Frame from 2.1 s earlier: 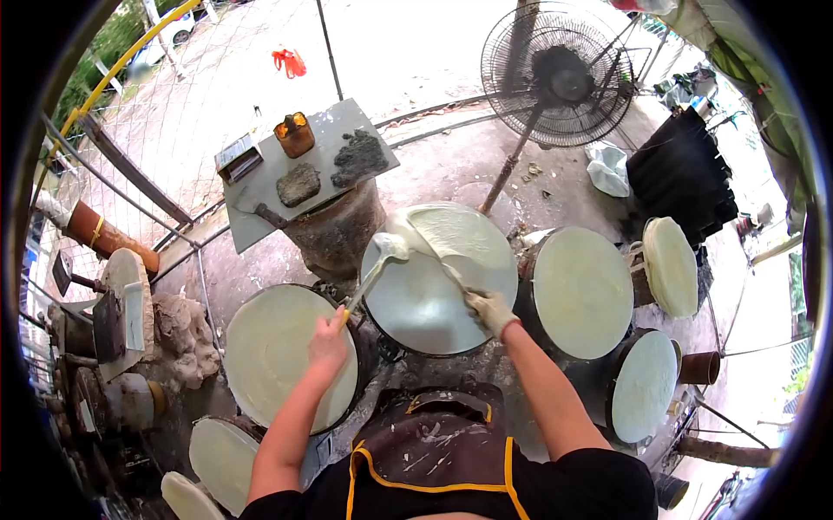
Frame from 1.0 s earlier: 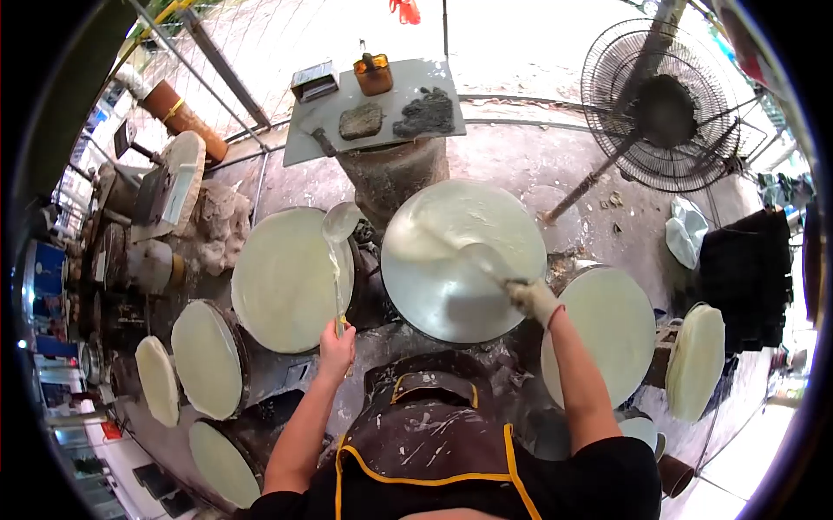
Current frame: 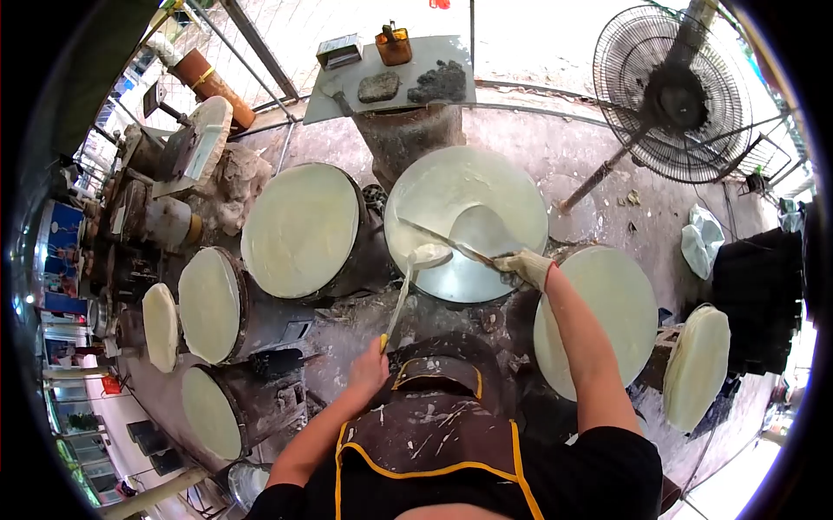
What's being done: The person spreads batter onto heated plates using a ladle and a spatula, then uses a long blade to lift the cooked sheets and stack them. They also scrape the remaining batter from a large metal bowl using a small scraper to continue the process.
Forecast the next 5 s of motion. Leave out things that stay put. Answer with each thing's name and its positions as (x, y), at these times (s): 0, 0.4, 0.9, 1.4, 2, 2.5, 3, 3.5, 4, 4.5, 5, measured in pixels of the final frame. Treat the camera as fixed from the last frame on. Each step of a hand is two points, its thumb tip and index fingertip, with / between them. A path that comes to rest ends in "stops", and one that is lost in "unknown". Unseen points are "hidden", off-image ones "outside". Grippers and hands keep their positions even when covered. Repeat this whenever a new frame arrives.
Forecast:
long-handled metal ladle: (405, 289) (395, 293) (233, 277) (224, 297) (281, 343) (362, 369) (351, 342) (368, 338) (386, 344) (424, 296) (389, 324)
long blade spatula with wooden handle: (471, 252) (483, 293) (387, 296) (392, 303) (462, 329) (457, 336) (499, 288) (507, 296) (511, 273) (460, 313) (460, 312)
left hand: (384, 357)/(380, 342) (368, 350)/(364, 337) (239, 337)/(242, 327) (229, 350)/(230, 343) (284, 400)/(290, 394) (355, 428)/(361, 422) (338, 401)/(344, 394) (354, 383)/(357, 379) (378, 376)/(372, 383) (432, 335)/(425, 334) (381, 357)/(373, 363)
right hand: (502, 262)/(498, 265) (499, 310)/(495, 308) (376, 304)/(385, 302) (382, 304)/(386, 304) (455, 348)/(460, 347) (467, 359)/(473, 353) (495, 308)/(498, 296) (501, 305)/(503, 296) (511, 285)/(511, 277) (461, 334)/(461, 329) (473, 334)/(474, 324)

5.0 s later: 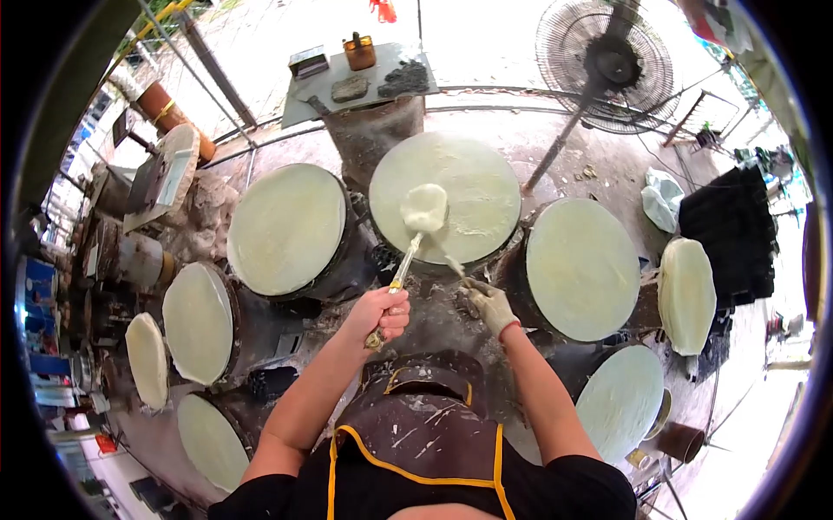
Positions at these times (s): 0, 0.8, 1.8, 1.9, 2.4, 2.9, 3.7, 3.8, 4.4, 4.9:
long-handled metal ladle: (409, 256) (219, 352) (209, 327) (209, 327) (184, 334) (209, 327) (513, 265) (528, 265) (496, 272) (262, 240)
long blade spatula with wooden handle: (458, 270) (319, 187) (360, 196) (355, 184) (305, 184) (386, 218) (777, 269) (772, 278) (685, 299) (472, 243)
thin round pale pancake sheet: (286, 229) (286, 229) (286, 229) (285, 231) (262, 222) (322, 231) (733, 302) (748, 301) (688, 289) (688, 289)
left hand: (405, 293)/(399, 299) (232, 378)/(232, 381) (217, 352)/(217, 357) (218, 356)/(217, 358) (194, 361)/(195, 364) (218, 358)/(214, 362) (488, 301)/(499, 306) (504, 301)/(515, 306) (479, 312)/(483, 322) (281, 283)/(281, 296)
right hand: (475, 288)/(473, 280) (312, 202)/(329, 203) (350, 214)/(359, 211) (346, 205)/(356, 204) (292, 183)/(295, 190) (365, 227)/(375, 231) (774, 292)/(775, 291) (773, 297)/(775, 296) (687, 310)/(691, 307) (481, 266)/(474, 254)

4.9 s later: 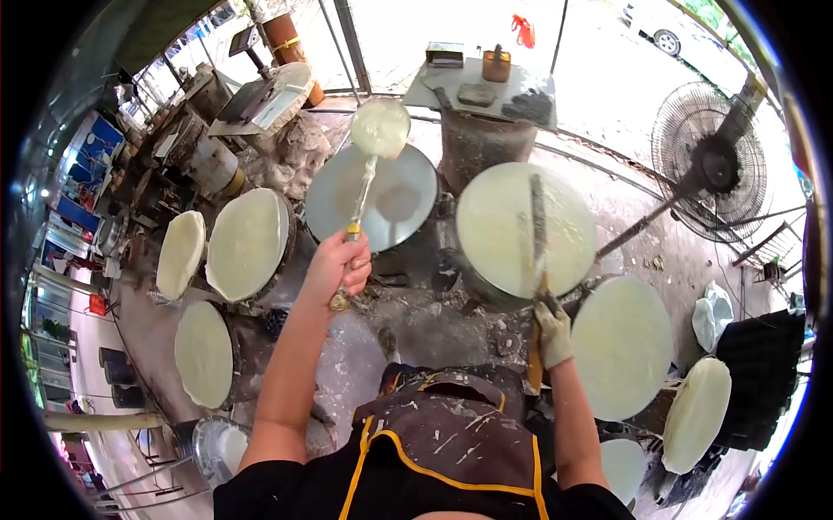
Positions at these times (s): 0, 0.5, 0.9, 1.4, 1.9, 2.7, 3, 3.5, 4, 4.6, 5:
long-handled metal ladle: (364, 191) (381, 178) (349, 161) (330, 164) (309, 175) (262, 161) (239, 181) (226, 248) (238, 251) (237, 266) (204, 295)
long blade spatula with wooden handle: (540, 279) (415, 217) (403, 213) (374, 178) (366, 178) (349, 183) (351, 183) (404, 202) (392, 187) (378, 216) (308, 271)
left hand: (364, 237)/(359, 248) (368, 210)/(366, 206) (330, 194)/(331, 187) (308, 199)/(311, 184) (283, 205)/(288, 192) (257, 197)/(265, 194) (251, 208)/(254, 204) (248, 272)/(247, 269) (260, 278)/(260, 276) (252, 297)/(253, 295) (210, 331)/(212, 327)
right hand: (540, 303)/(538, 291) (408, 240)/(420, 230) (397, 226)/(405, 219) (374, 190)/(378, 192) (365, 190)/(376, 189) (358, 186)/(363, 190) (364, 187)/(368, 193) (419, 195)/(417, 201) (402, 178)/(403, 183) (394, 215)/(394, 221) (311, 280)/(311, 281)

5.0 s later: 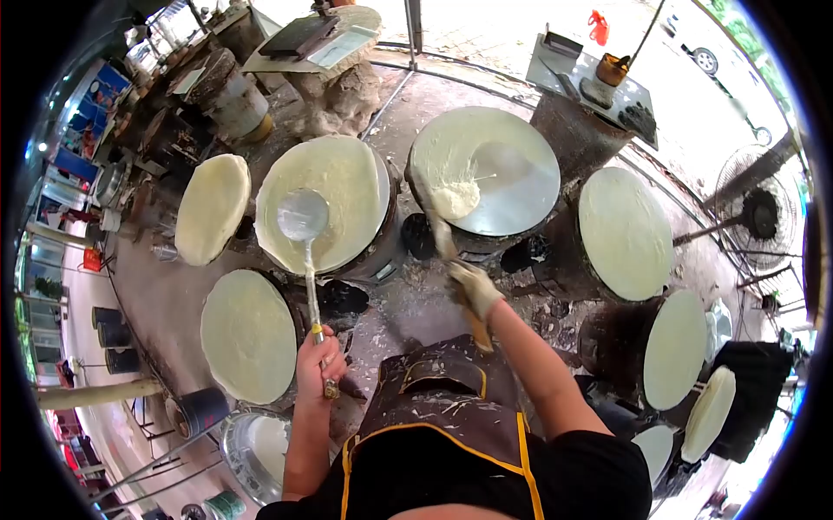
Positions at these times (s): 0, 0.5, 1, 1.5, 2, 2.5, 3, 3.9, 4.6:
long-handled metal ladle: (311, 283) (277, 313) (322, 310) (470, 274) (480, 249) (433, 245) (423, 255) (477, 263) (489, 225)
long blade spatula with wooden handle: (448, 253) (458, 257) (475, 264) (553, 233) (569, 204) (541, 208) (549, 232) (542, 181) (527, 234)
left hand: (325, 338)/(328, 332) (290, 369)/(294, 362) (337, 373)/(342, 360) (480, 346)/(484, 332) (490, 313)/(492, 302) (440, 307)/(442, 296) (430, 310)/(429, 302) (483, 304)/(484, 304) (511, 255)/(504, 259)
right hand: (455, 265)/(447, 265) (451, 267)/(449, 267) (478, 285)/(476, 278) (557, 254)/(556, 251) (575, 218)/(575, 219) (541, 215)/(537, 209) (546, 247)/(546, 241) (547, 193)/(546, 189) (537, 254)/(532, 254)

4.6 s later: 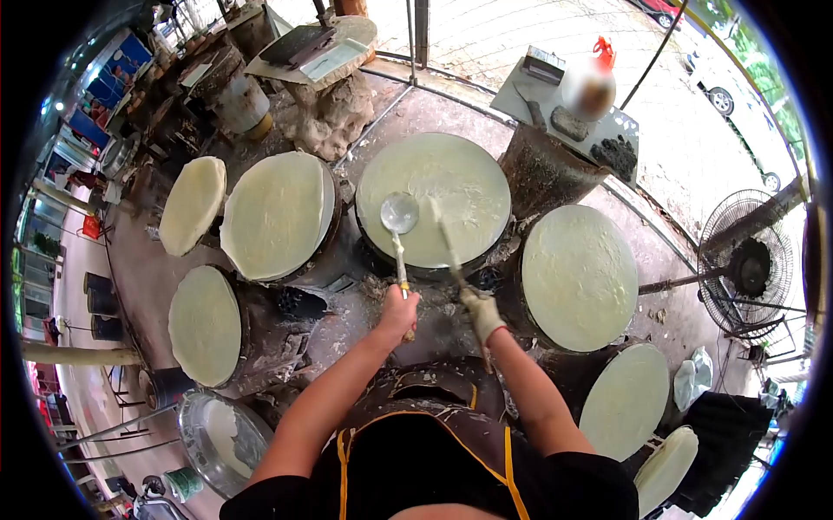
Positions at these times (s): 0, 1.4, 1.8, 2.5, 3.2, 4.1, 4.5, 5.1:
long-handled metal ladle: (400, 260) (170, 377) (153, 380) (154, 403) (183, 448) (209, 447) (206, 440) (140, 506)
long blade spatula with wooden handle: (457, 269) (321, 187) (250, 168) (144, 222) (159, 287) (217, 421) (215, 431) (136, 465)
thin round pale pancake sheet: (275, 216) (282, 216) (258, 212) (169, 173) (193, 205) stops
left hand: (418, 292)/(411, 295) (183, 401)/(182, 397) (164, 399)/(164, 396) (164, 412)/(165, 410) (192, 450)/(193, 448) (219, 454)/(225, 456) (217, 443)/(220, 445) (156, 512)/(158, 512)
right hand: (463, 291)/(461, 290) (309, 196)/(327, 200) (242, 181)/(254, 180) (145, 212)/(148, 209) (166, 288)/(163, 278) (220, 421)/(223, 424) (215, 432)/(218, 433) (139, 467)/(145, 467)

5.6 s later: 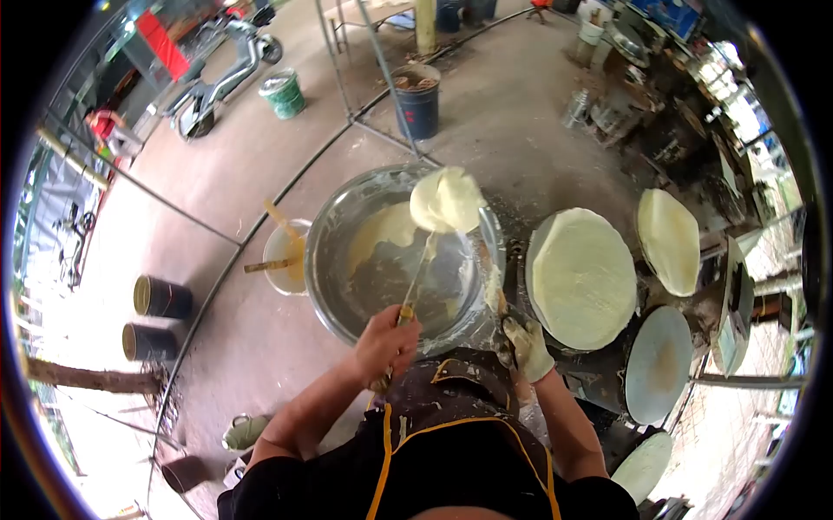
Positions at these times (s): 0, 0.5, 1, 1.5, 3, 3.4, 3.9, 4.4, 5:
long-handled metal ladle: (424, 264) (633, 390) (704, 415) (683, 376) (675, 315) (682, 314) (669, 319) (640, 369) (640, 389)
long blade spatula with wooden handle: (498, 296) (638, 391) (646, 442) (659, 423) (677, 375) (675, 391) (684, 373) (682, 376) (672, 406)
left hand: (421, 326)/(412, 329) (616, 410)/(609, 415) (684, 432)/(681, 429) (665, 378)/(668, 372) (649, 306)/(664, 305) (658, 337)/(660, 329) (650, 355)/(646, 352) (611, 408)/(612, 399) (610, 422)/(613, 411)
right hand: (507, 323)/(500, 318) (633, 415)/(631, 401) (633, 464)/(638, 455) (652, 429)/(654, 427) (672, 393)/(668, 388) (674, 399)/(670, 396) (682, 384)/(677, 382) (679, 389)/(675, 384) (672, 412)/(667, 409)

